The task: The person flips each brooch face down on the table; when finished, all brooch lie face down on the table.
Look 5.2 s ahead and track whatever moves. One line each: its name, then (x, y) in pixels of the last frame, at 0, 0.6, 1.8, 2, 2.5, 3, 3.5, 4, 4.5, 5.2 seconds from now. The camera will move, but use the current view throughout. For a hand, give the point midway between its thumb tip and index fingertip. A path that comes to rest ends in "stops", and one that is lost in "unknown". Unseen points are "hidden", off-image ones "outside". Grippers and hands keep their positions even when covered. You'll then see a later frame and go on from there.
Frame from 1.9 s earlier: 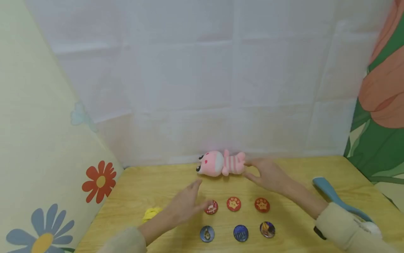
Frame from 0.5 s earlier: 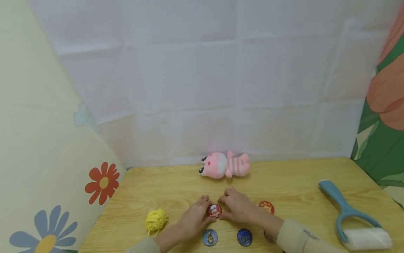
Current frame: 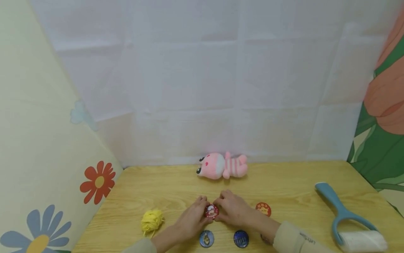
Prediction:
red brooch with white figure: (211, 212) (212, 206) (212, 187) (211, 186) (208, 186) (209, 186) (210, 188) (209, 189) (209, 191) (209, 196)
left hand: (198, 210) (199, 204) (203, 185) (202, 183) (196, 181) (198, 185) (198, 187) (197, 187) (199, 189) (198, 195)
right hand: (201, 210) (201, 204) (200, 186) (201, 185) (198, 186) (200, 186) (201, 187) (201, 188) (201, 185) (198, 193)

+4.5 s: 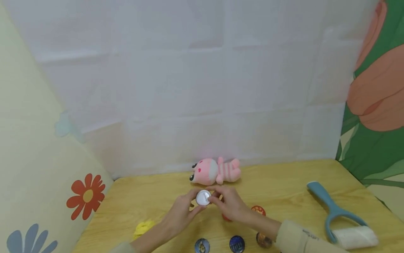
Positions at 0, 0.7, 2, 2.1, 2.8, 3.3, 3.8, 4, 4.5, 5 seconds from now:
red brooch with white figure: (203, 197) (203, 202) (203, 214) (203, 214) (203, 216) (203, 217) (205, 220) stops
left hand: (193, 196) (192, 202) (191, 215) (191, 215) (191, 217) (190, 218) (196, 217) (203, 216) (212, 218) (213, 217)
right hand: (194, 192) (192, 200) (193, 213) (193, 213) (192, 215) (191, 215) (203, 210) (210, 214) (217, 215) (216, 213)

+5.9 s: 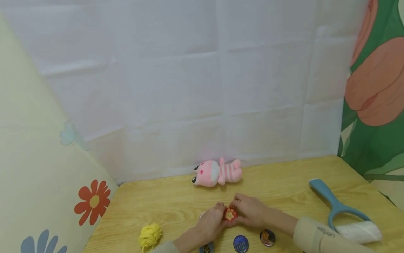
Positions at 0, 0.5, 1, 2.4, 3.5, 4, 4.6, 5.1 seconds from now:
red brooch with yellow star: (230, 214) (227, 207) (226, 197) (225, 191) (225, 190) (224, 190) (223, 196) (225, 197)
left hand: (216, 217) (212, 206) (213, 197) (211, 189) (209, 189) (210, 191) (210, 196) (212, 197)
right hand: (217, 214) (214, 205) (213, 196) (212, 191) (214, 188) (217, 191) (214, 194) (213, 190)

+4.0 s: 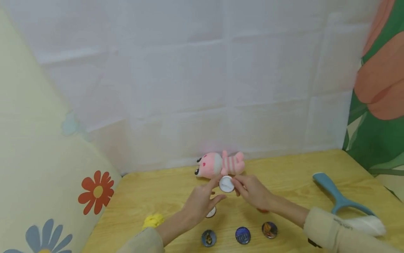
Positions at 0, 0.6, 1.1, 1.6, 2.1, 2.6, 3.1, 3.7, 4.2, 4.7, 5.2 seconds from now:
red brooch with yellow star: (227, 184) (226, 189) (229, 191) (231, 195) (233, 202) (235, 205) stops
left hand: (213, 185) (213, 189) (215, 190) (218, 194) (218, 204) (220, 208) (221, 206) (224, 204) (238, 205) (240, 208) (241, 209)
right hand: (220, 185) (217, 187) (216, 184) (219, 192) (221, 201) (223, 206) (224, 206) (229, 199) (244, 201) (249, 204) (247, 204)

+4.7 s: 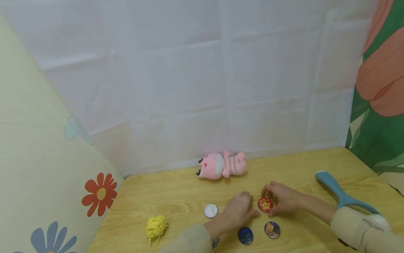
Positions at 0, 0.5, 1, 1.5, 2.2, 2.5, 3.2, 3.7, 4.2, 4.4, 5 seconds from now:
red brooch with yellow star: (265, 204) (263, 204) (259, 206) (259, 205) (250, 189) (248, 181) (248, 175) stops
left hand: (242, 208) (243, 209) (243, 207) (244, 209) (235, 191) (235, 177) stops
right hand: (251, 204) (248, 204) (245, 204) (246, 203) (236, 189) (235, 180) (236, 173) (238, 173) (238, 174) stops

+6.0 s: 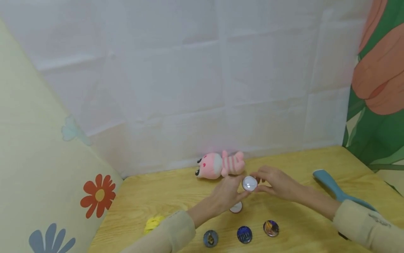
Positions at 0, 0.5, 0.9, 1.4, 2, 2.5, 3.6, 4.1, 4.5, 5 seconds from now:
red brooch with yellow star: (250, 183) (254, 190) (256, 195) (258, 198) stops
left hand: (235, 185) (238, 193) (238, 197) (240, 200) (241, 200) (223, 200) (197, 234) stops
right hand: (238, 182) (243, 188) (244, 192) (245, 195) (245, 196) (241, 193) (208, 232) (205, 234) stops

